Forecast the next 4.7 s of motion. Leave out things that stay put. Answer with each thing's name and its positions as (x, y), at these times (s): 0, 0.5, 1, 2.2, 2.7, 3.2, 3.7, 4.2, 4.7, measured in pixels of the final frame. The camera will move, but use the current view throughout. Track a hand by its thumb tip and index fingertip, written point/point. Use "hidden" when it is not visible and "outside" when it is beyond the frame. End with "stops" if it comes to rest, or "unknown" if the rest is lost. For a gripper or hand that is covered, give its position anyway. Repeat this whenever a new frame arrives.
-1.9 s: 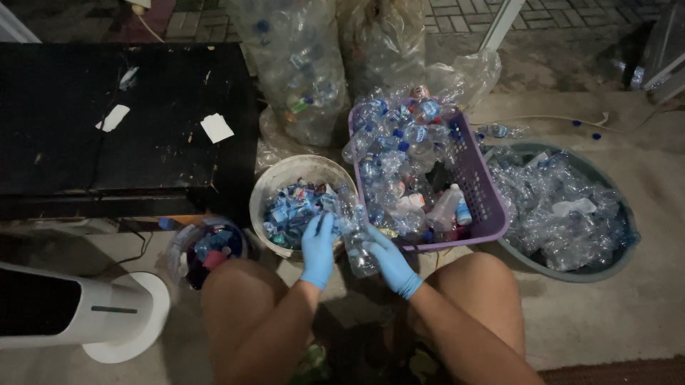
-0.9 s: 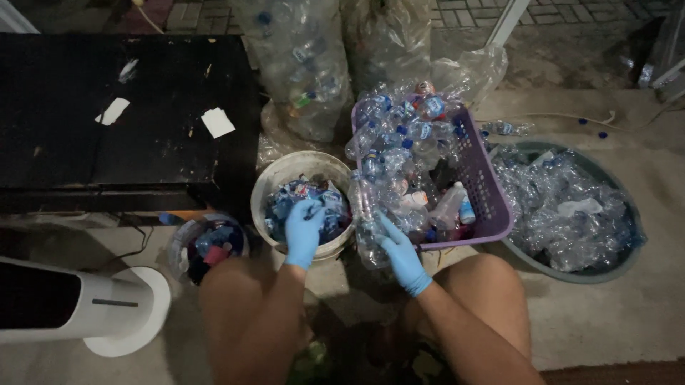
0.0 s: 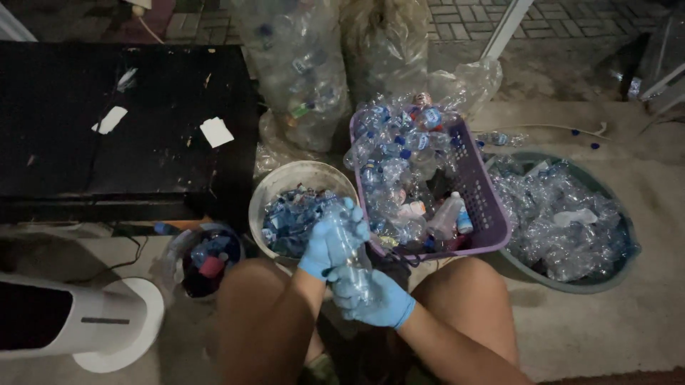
clear plastic bottle: (349, 255) (356, 251) (355, 240) (351, 247) (356, 244) (357, 242) (366, 227) (430, 205) (530, 204)
left hand: (337, 219)/(349, 205) (358, 208)/(352, 210) (372, 212)/(356, 208) (353, 214)/(353, 213) (356, 224)/(354, 226) (359, 221)/(355, 224) (346, 194)/(346, 190) (370, 237)/(352, 235) (363, 242)/(356, 245)
right hand: (356, 273)/(333, 275) (352, 261)/(351, 256) (345, 261)/(348, 253) (345, 261)/(346, 259) (358, 262)/(360, 263) (360, 258)/(362, 255) (361, 246)/(365, 244) (438, 223)/(438, 215) (533, 216)/(531, 217)

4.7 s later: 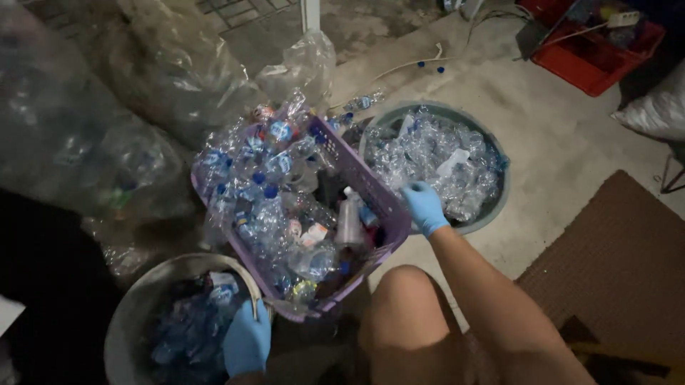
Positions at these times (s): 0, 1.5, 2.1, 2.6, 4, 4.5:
clear plastic bottle: hidden (251, 209) (255, 198) (285, 293) (252, 330) (255, 319)
blue bottle cap: hidden (262, 193) (288, 187) (306, 264) (251, 295) (215, 291)
blue plastic bottle label: hidden hidden hidden (288, 290) (257, 320) (249, 309)
left hand: (262, 307)/(258, 313) (256, 307)/(252, 319) (255, 307)/(249, 316) (265, 320)/(199, 296) (266, 348)/(242, 322) (191, 338)/(180, 319)
right hand: (405, 188)/(405, 187) (267, 201)/(271, 181) (284, 195)/(290, 182) (306, 272)/(301, 256) (251, 307)/(251, 289) (244, 316)/(240, 307)

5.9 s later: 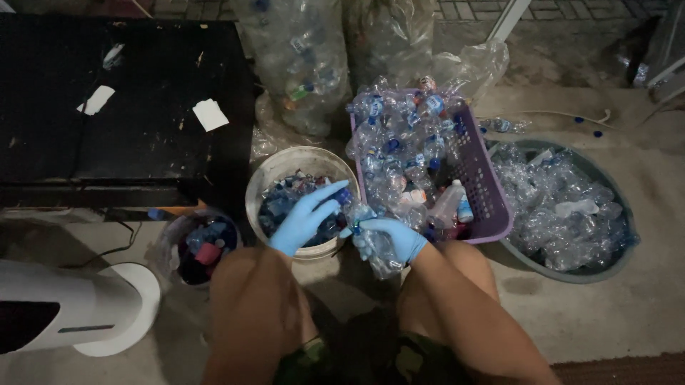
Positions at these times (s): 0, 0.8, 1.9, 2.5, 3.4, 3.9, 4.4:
clear plastic bottle: (369, 235) (367, 205) (370, 205) (364, 225) (351, 225) (338, 223) (339, 223)
blue bottle cap: (342, 197) (311, 179) hidden hidden hidden hidden hidden
blue plastic bottle label: (362, 222) (370, 206) (373, 205) (366, 214) (353, 220) (337, 215) (335, 212)
left hand: (335, 205)/(343, 186) (316, 185)/(312, 179) (188, 234)/(186, 228) (361, 222)/(354, 201) (349, 204)/(358, 209) (338, 199)/(345, 205) (335, 201)/(337, 205)
right hand: (359, 221)/(357, 228) (364, 216)/(371, 187) (365, 212)/(370, 196) (357, 233)/(364, 205) (402, 248)/(407, 241) (395, 250)/(390, 236) (385, 252)/(380, 259)

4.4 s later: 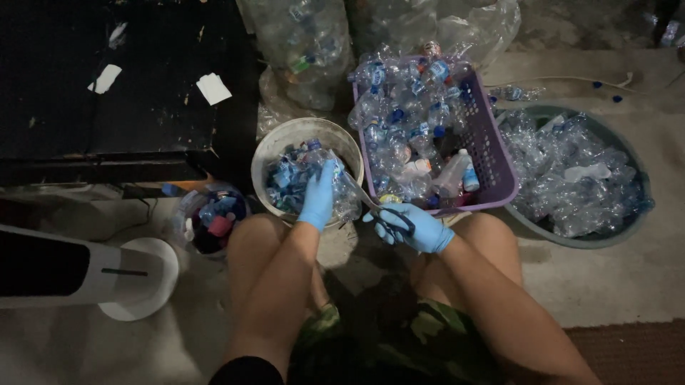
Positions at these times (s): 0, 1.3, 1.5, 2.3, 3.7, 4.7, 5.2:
clear plastic bottle: (338, 185) (333, 178) (334, 180) (361, 175) (362, 182) (371, 192) (377, 198)
black-handled scissors: (375, 207) (396, 200) (397, 202) hidden hidden hidden hidden
blue plastic bottle label: (334, 174) (330, 170) (332, 172) (358, 176) (358, 181) (361, 190) (318, 178)
left hand: (334, 162)/(337, 168) (324, 158)/(326, 165) (327, 160)/(328, 166) (364, 180)/(356, 173) (358, 178)/(346, 175) (359, 190)/(352, 180) (324, 169)/(317, 163)
right hand: (382, 210)/(377, 217) (407, 210)/(412, 209) (406, 209)/(411, 207) (360, 207)/(373, 164) (358, 209)/(372, 171) (371, 210)/(372, 184) (384, 195)/(371, 178)

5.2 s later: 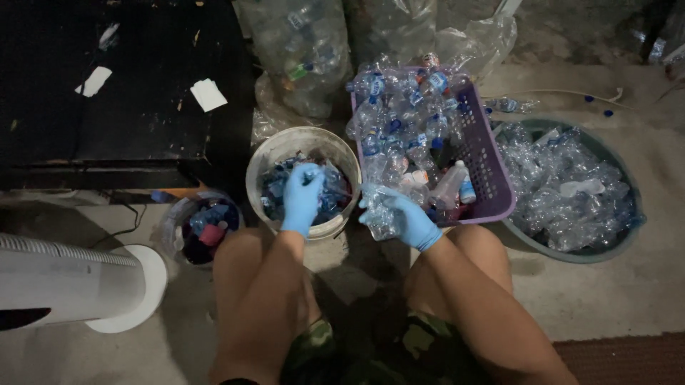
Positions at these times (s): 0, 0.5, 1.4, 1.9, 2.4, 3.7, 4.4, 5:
clear plastic bottle: (379, 205) (374, 201) (345, 207) (350, 203) (358, 220) (347, 218) (350, 200) (364, 189)
left hand: (325, 175)/(318, 168) (299, 160)/(297, 157) (343, 166)/(339, 164) (354, 175)/(345, 170) (328, 176)/(362, 158) (325, 172)/(349, 150) (349, 175)/(349, 170) (352, 162)/(345, 149)
right hand: (386, 203)/(373, 185) (378, 197)/(369, 187) (340, 226)/(338, 219) (345, 224)/(355, 217) (381, 226)/(350, 234) (356, 211)/(345, 238) (347, 214)/(355, 213) (366, 209)/(367, 205)

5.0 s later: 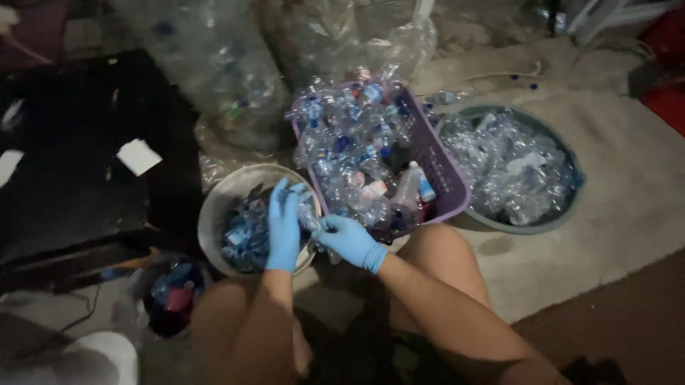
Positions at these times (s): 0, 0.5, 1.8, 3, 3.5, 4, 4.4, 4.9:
clear plastic bottle: (311, 218) (435, 151) hidden hidden hidden hidden hidden hidden
clear bottle with blue Aqua label: hidden hidden hidden (316, 104) (339, 184) (316, 230) (273, 243) (281, 235)
black-handled scissors: (371, 234) (371, 234) (371, 234) (371, 234) (365, 231) (360, 228) (355, 225) (351, 224)
left hand: (292, 195)/(283, 182) (329, 223)/(310, 212) (332, 218)/(319, 216) (335, 214)/(311, 215) (327, 211)/(312, 206) (318, 213)/(314, 201) (266, 224)/(267, 223) (263, 221)/(281, 212)
right hand: (319, 238)/(319, 232) (437, 168)/(430, 160) (405, 136)/(409, 120) (323, 121)/(324, 89) (339, 203)/(349, 166) (320, 249)/(322, 216) (365, 235)/(368, 222) (363, 235)/(363, 229)

